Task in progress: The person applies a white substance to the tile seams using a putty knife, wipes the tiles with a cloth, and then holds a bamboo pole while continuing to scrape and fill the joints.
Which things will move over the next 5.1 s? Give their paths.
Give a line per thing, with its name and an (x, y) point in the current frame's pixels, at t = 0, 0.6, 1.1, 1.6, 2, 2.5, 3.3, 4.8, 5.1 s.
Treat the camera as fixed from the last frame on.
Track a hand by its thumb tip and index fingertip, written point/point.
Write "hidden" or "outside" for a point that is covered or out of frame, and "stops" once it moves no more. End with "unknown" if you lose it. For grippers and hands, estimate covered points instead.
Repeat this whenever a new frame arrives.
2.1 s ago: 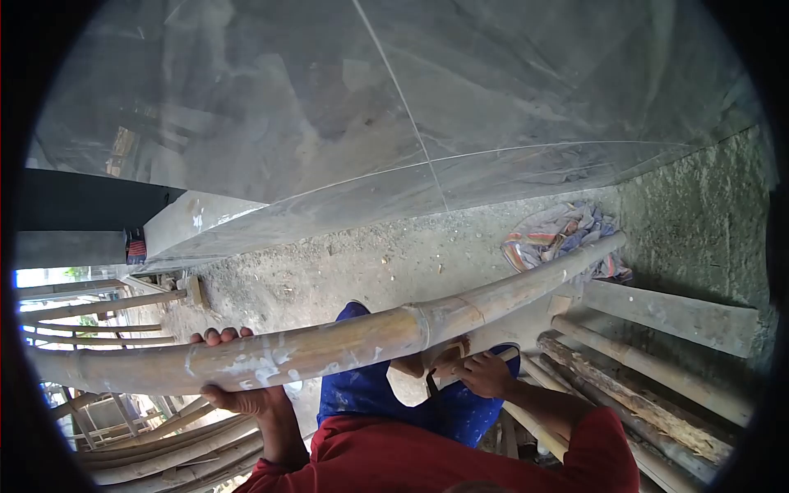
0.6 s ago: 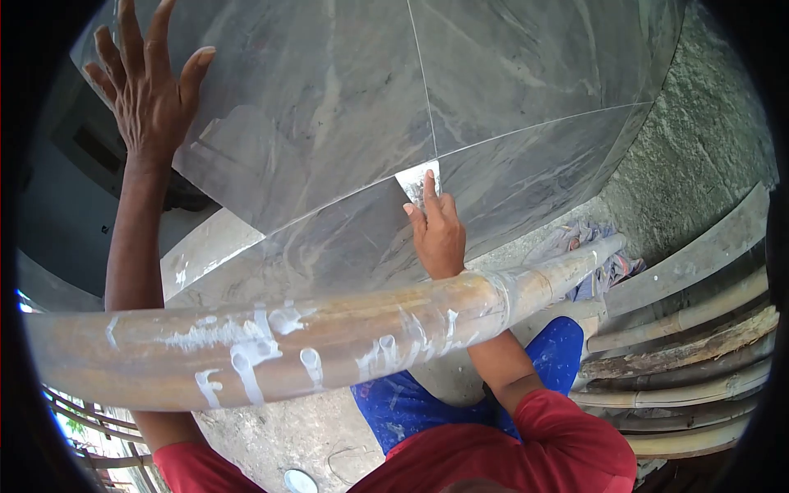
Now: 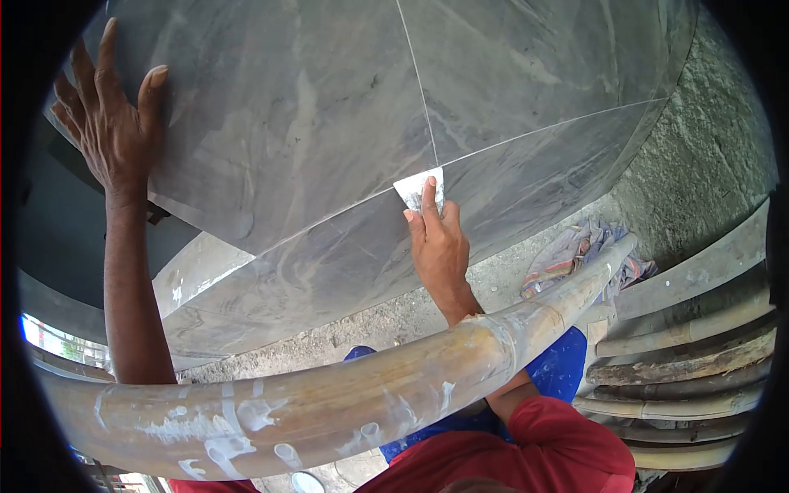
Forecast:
putty knife with wooden handle: (428, 213) (430, 172) (437, 200) (429, 139) (430, 164) (430, 201) (410, 223) (379, 136) (372, 132)
right hand: (407, 218)/(429, 180) (406, 190)/(432, 146) (412, 197)/(436, 157) (405, 159)/(430, 108) (407, 174)/(432, 126) (406, 196)/(431, 152) (416, 174)/(398, 190) (402, 84)/(381, 104) (398, 76)/(371, 93)

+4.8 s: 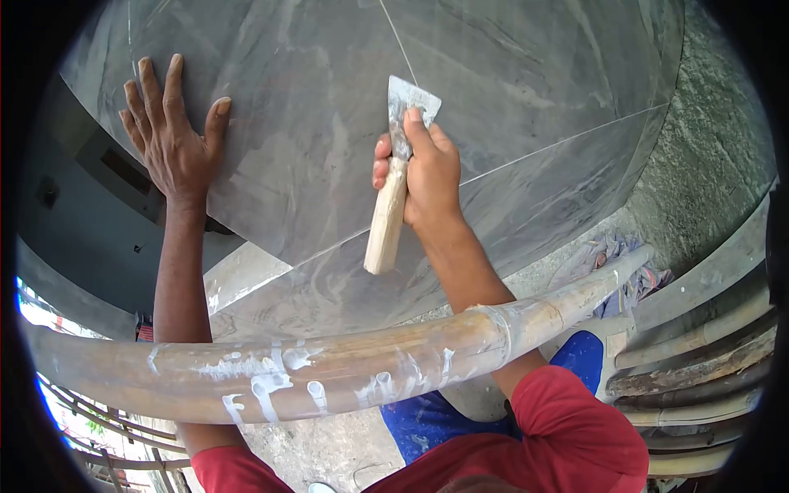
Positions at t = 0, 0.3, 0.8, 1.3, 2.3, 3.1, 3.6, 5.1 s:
putty knife with wooden handle: (398, 164) (392, 161) (388, 182) (354, 152) (315, 134) (276, 179) (358, 249) (327, 268)
right hand: (414, 122)/(398, 137) (410, 116)/(390, 129) (405, 122)/(385, 135) (358, 93)/(341, 112) (318, 76)/(300, 94) (275, 108)/(263, 126) (348, 193)/(339, 205) (311, 227)/(310, 240)

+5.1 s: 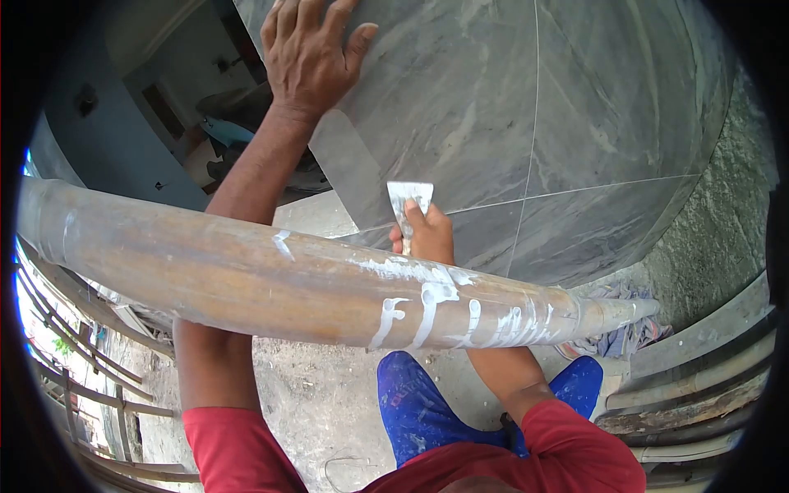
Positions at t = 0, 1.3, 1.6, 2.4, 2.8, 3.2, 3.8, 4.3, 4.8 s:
putty knife with wooden handle: (409, 235) (374, 218) (441, 223) (509, 240) (507, 240) (510, 232) (513, 234) stops
left hand: (365, 25)/outside (332, 10)/outside (351, 8)/outside (356, 9)/outside (355, 9)/outside (349, 6)/outside (341, 6)/outside (329, 5)/outside (341, 6)/outside
right hand: (408, 193)/(398, 206) (371, 187)/(365, 200) (434, 194)/(428, 205) (512, 213)/(501, 229) (508, 209)/(498, 224) (512, 202)/(502, 217) (514, 204)/(503, 216) (514, 208)/(503, 222) (515, 210)/(504, 224)

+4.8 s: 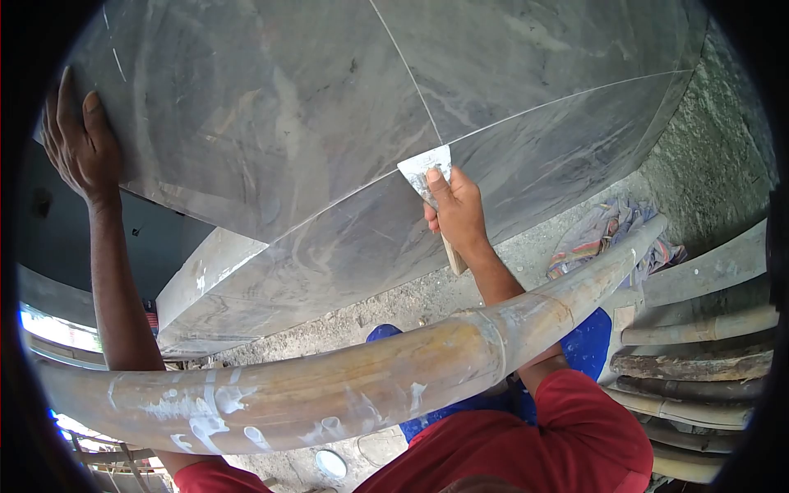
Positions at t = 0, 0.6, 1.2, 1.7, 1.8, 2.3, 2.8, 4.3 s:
putty knife with wooden handle: (440, 205) (442, 203) (458, 195) (444, 196) (411, 201) (400, 209) (435, 205) (495, 180)
right hand: (431, 168)/(425, 187) (426, 168)/(427, 187) (435, 174)/(447, 189) (419, 172)/(433, 187) (401, 180)/(418, 191) (383, 193)/(405, 200) (412, 183)/(424, 201) (472, 146)/(478, 159)

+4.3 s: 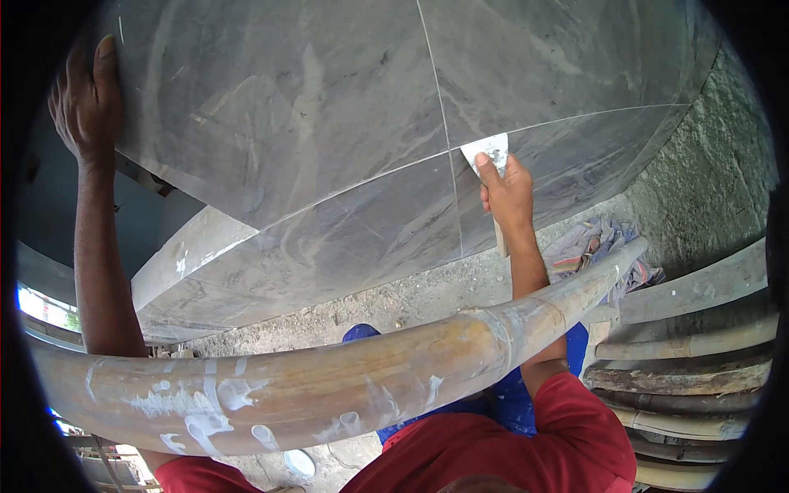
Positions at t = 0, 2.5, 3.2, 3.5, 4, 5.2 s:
putty knife with wooden handle: (494, 189) (534, 139) (527, 145) (517, 147) (535, 143) (539, 132)
right hand: (478, 153)/(480, 166) (484, 138)/(515, 129) (484, 142)/(511, 133) (474, 145)/(504, 138) (485, 139)/(516, 133) (479, 119)/(512, 117)

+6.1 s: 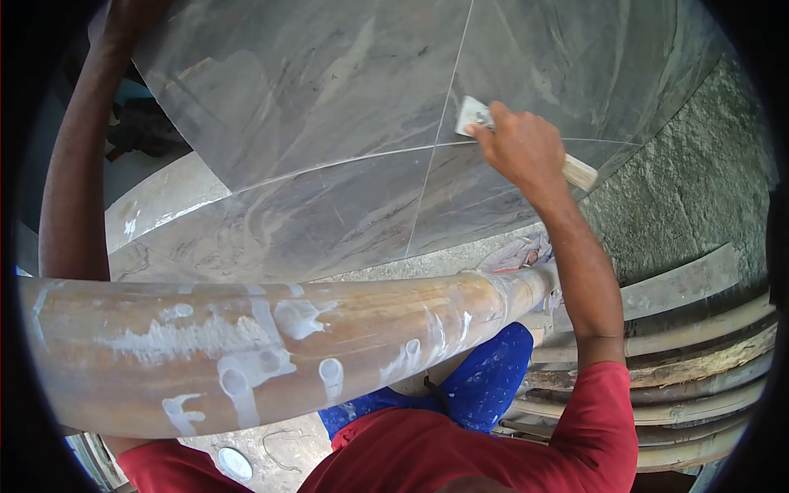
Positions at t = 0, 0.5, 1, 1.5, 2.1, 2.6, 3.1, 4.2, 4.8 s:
putty knife with wooden handle: (520, 143) (516, 149) (501, 153) (504, 159) (449, 398) (462, 410) (443, 184) (454, 177) (477, 172)
right hand: (474, 127)/(502, 128) (464, 141)/(491, 136) (458, 144)/(485, 142) (459, 154)/(486, 146) (428, 409)/(426, 360) (445, 428)/(423, 379) (450, 163)/(463, 156) (473, 148)/(484, 143) (490, 149)/(498, 143)

